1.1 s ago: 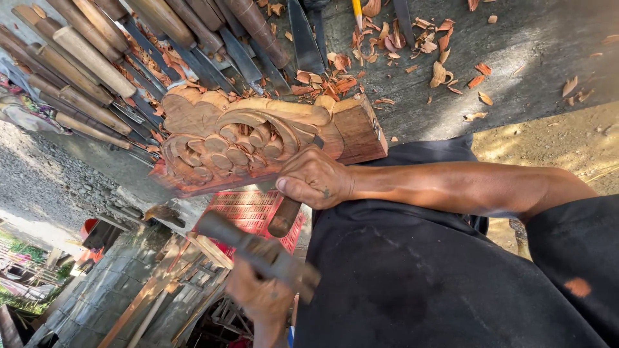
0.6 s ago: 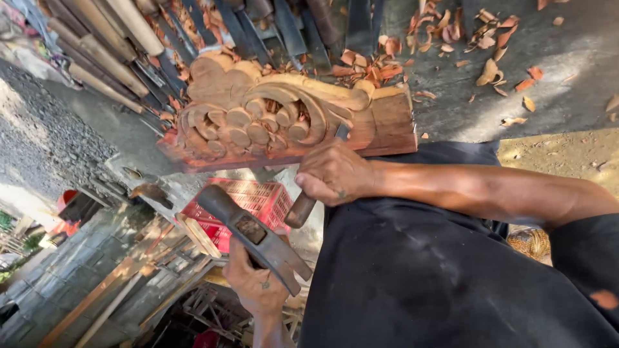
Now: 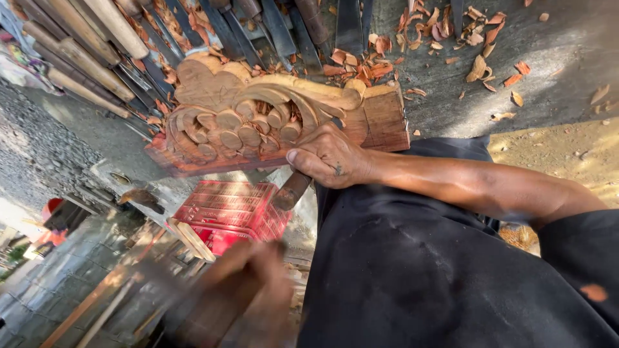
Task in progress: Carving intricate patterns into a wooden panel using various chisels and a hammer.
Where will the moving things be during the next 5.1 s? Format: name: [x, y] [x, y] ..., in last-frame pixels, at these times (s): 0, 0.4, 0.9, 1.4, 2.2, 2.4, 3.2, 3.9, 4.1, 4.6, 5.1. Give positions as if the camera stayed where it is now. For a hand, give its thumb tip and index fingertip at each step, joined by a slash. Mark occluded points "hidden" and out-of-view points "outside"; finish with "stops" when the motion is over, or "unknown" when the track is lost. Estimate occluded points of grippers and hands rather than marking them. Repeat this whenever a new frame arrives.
claw hammer: [208, 304] [226, 230] [207, 279] outside [209, 297] outside [255, 298] [253, 301] [252, 302] [213, 233] [214, 213]
chisel with dark wooden handle: [302, 174] [349, 164] [320, 200] [321, 199] [324, 197] hidden hidden hidden hidden [316, 209] [344, 161]
left hand: [271, 248]/[264, 254] [252, 241]/[233, 230] [218, 284]/[199, 284] [201, 340]/outside [214, 288]/[190, 296] outside [241, 284]/[231, 288] unknown
right hand: [293, 158]/[315, 165] [349, 178]/[339, 185] [309, 209]/[319, 206] [323, 197]/[312, 171] [306, 197]/[311, 192] [337, 183]/[329, 172] [303, 223]/[285, 214] [318, 208]/[310, 187] [335, 186]/[331, 160] [306, 203]/[297, 206] [335, 165]/[350, 165]

